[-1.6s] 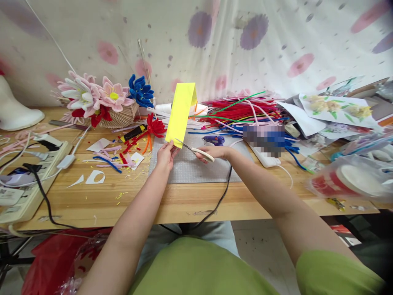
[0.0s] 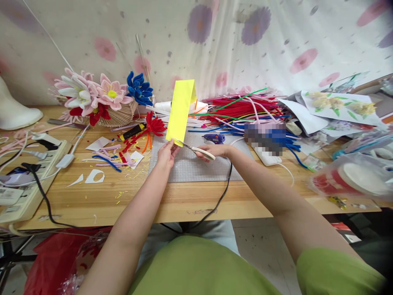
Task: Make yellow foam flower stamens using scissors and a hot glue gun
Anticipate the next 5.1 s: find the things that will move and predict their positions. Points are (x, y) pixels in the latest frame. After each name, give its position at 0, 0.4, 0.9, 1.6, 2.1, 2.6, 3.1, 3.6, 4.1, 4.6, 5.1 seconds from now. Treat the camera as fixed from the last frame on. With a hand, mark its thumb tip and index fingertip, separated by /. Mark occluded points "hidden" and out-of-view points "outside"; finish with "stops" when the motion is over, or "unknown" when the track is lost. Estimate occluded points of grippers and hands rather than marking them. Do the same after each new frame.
long yellow foam sheet: (181, 111) (181, 111) (179, 110) (176, 111) (183, 111) (181, 110) (182, 110) (207, 123) (211, 124) (211, 123) (208, 126)
small yellow foam strip: (177, 143) (177, 143) (176, 142) (174, 142) (178, 143) (177, 142) (176, 142) (178, 143) (177, 145) (175, 144) (151, 145)
white-handled scissors: (199, 151) (200, 150) (199, 150) (198, 149) (193, 147) (193, 147) (193, 147) (191, 146) (187, 149) (184, 149) (189, 160)
left hand: (174, 140)/(173, 140) (174, 140)/(172, 140) (173, 140)/(172, 140) (171, 139)/(170, 141) (176, 140)/(173, 141) (175, 139)/(172, 140) (174, 138)/(171, 140) (177, 139)/(173, 141) (176, 140)/(172, 141) (172, 141)/(169, 142) (149, 144)/(147, 145)
right hand: (194, 156)/(200, 157) (194, 155)/(201, 156) (195, 156)/(201, 156) (193, 154)/(199, 156) (189, 153)/(195, 154) (187, 151)/(194, 153) (186, 152)/(194, 153) (184, 151)/(192, 152) (181, 150)/(188, 157) (179, 151)/(187, 157) (195, 166)/(199, 161)

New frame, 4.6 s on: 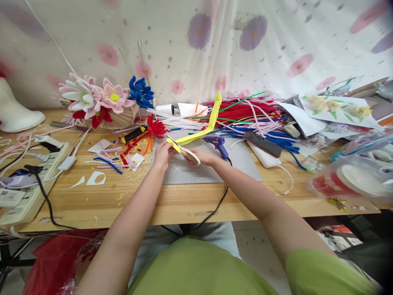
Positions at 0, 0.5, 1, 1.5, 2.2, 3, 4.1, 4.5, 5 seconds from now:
long yellow foam sheet: (211, 126) (208, 129) (203, 129) (266, 63) (247, 114) stops
small yellow foam strip: (176, 147) (152, 148) (152, 150) (153, 148) (164, 150) (164, 151) (160, 150) (156, 150) (156, 150)
white-handled scissors: (185, 152) (189, 162) (189, 163) (189, 163) (189, 163) (191, 163) (190, 151) (181, 160) (179, 159)
left hand: (173, 143)/(169, 144) (150, 146)/(148, 147) (150, 148)/(147, 148) (152, 147)/(149, 148) (165, 149)/(161, 151) (166, 150)/(163, 149) (160, 146)/(165, 149) (157, 145)/(161, 149) (157, 146)/(160, 149)
right hand: (180, 153)/(187, 160) (195, 168)/(199, 163) (208, 121)/(207, 121) (243, 76)/(263, 66) (167, 158)/(167, 148) (191, 161)/(190, 156) (188, 155)/(190, 156) (183, 146)/(180, 166) (181, 145)/(175, 168)

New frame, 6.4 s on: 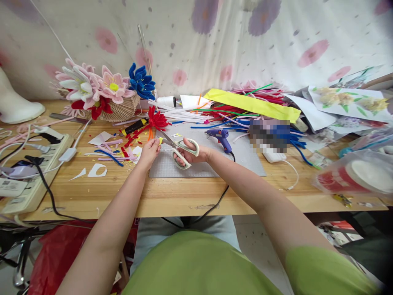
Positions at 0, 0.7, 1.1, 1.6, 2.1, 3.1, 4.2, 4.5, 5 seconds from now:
small yellow foam strip: (160, 141) (167, 141) (168, 143) (169, 137) (172, 146) (171, 146) (160, 143) stops
white-handled scissors: (180, 147) (180, 136) (178, 135) (185, 133) (178, 131) (181, 127) (187, 147) (185, 150) (184, 150)
left hand: (161, 139)/(159, 145) (167, 139)/(168, 143) (169, 139)/(169, 140) (165, 137)/(165, 138) (173, 141)/(170, 142) (173, 140)/(174, 142) (162, 141)/(163, 145) (158, 142)/(161, 144) (158, 141)/(161, 144)
right hand: (181, 135)/(176, 157) (167, 144)/(176, 139) (167, 142)/(175, 137) (172, 134)/(180, 134) (171, 144)/(178, 136) (172, 138)/(176, 134) (187, 142)/(186, 157) (186, 142)/(184, 160) (185, 142)/(183, 160)

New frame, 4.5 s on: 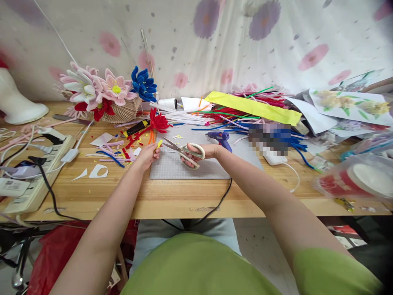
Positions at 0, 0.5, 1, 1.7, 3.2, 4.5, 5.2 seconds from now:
small yellow foam strip: (160, 144) (159, 144) (161, 143) (163, 141) (171, 148) (141, 156) (137, 157)
white-handled scissors: (186, 152) (185, 152) (186, 151) (185, 149) (181, 131) (166, 151) (162, 149)
left hand: (160, 143)/(162, 146) (159, 143)/(162, 146) (160, 141)/(161, 146) (163, 140)/(163, 145) (172, 142)/(172, 144) (144, 150)/(142, 150) (140, 151)/(138, 151)
right hand: (187, 144)/(185, 161) (186, 144)/(184, 161) (186, 140)/(183, 160) (187, 135)/(181, 157) (174, 143)/(179, 136) (161, 157)/(168, 157) (158, 157)/(167, 155)

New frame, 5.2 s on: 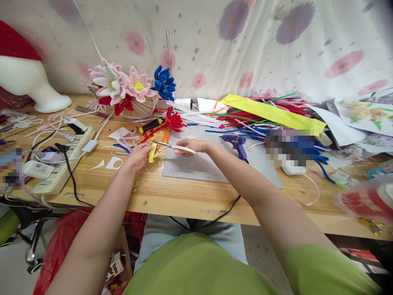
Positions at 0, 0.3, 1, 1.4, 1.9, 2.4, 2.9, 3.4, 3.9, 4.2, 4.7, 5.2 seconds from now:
small yellow foam strip: (152, 152) (151, 147) (163, 145) (162, 144) (160, 144) (158, 144) (166, 142) (173, 144) stops
white-handled scissors: (177, 147) (185, 150) (189, 152) (188, 152) (185, 152) (184, 153) (191, 131) (181, 134) (185, 133) stops
left hand: (155, 147)/(153, 147) (153, 142)/(149, 143) (167, 138)/(161, 139) (167, 138)/(161, 138) (164, 138)/(158, 138) (161, 138)/(157, 138) (168, 138)/(163, 138) (175, 138)/(169, 140) (173, 144)/(170, 138) (176, 145)/(177, 140) stops
right hand: (173, 154)/(181, 153) (180, 158)/(187, 154) (187, 160)/(193, 157) (186, 161)/(192, 158) (183, 160)/(189, 156) (181, 161)/(189, 157) (180, 143)/(186, 137) (171, 145)/(178, 137) (175, 144)/(181, 138) (174, 145)/(180, 139) (174, 145)/(181, 138) (173, 142)/(181, 137)

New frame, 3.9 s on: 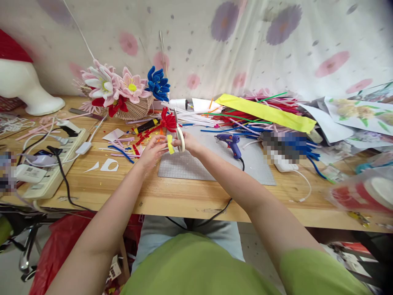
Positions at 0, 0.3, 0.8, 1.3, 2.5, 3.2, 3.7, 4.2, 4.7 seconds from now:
small yellow foam strip: (170, 144) (170, 146) (170, 146) (169, 145) (162, 145) (160, 146) (156, 145) (176, 142) (172, 140)
white-handled scissors: (179, 134) (179, 133) (179, 133) (179, 133) (188, 143) (184, 142) (190, 145) (209, 135) (234, 124)
left hand: (168, 144)/(165, 138) (170, 145)/(172, 141) (171, 146)/(172, 140) (173, 146)/(172, 138) (166, 148)/(165, 138) (164, 148)/(163, 138) (160, 148)/(158, 137) (177, 142)/(174, 133) (176, 142)/(175, 134)
right hand: (170, 145)/(176, 138) (169, 145)/(175, 139) (169, 145)/(175, 139) (167, 142)/(176, 138) (187, 152)/(190, 149) (180, 151)/(185, 149) (185, 150)/(192, 150) (213, 140)/(213, 137) (239, 127)/(239, 121)

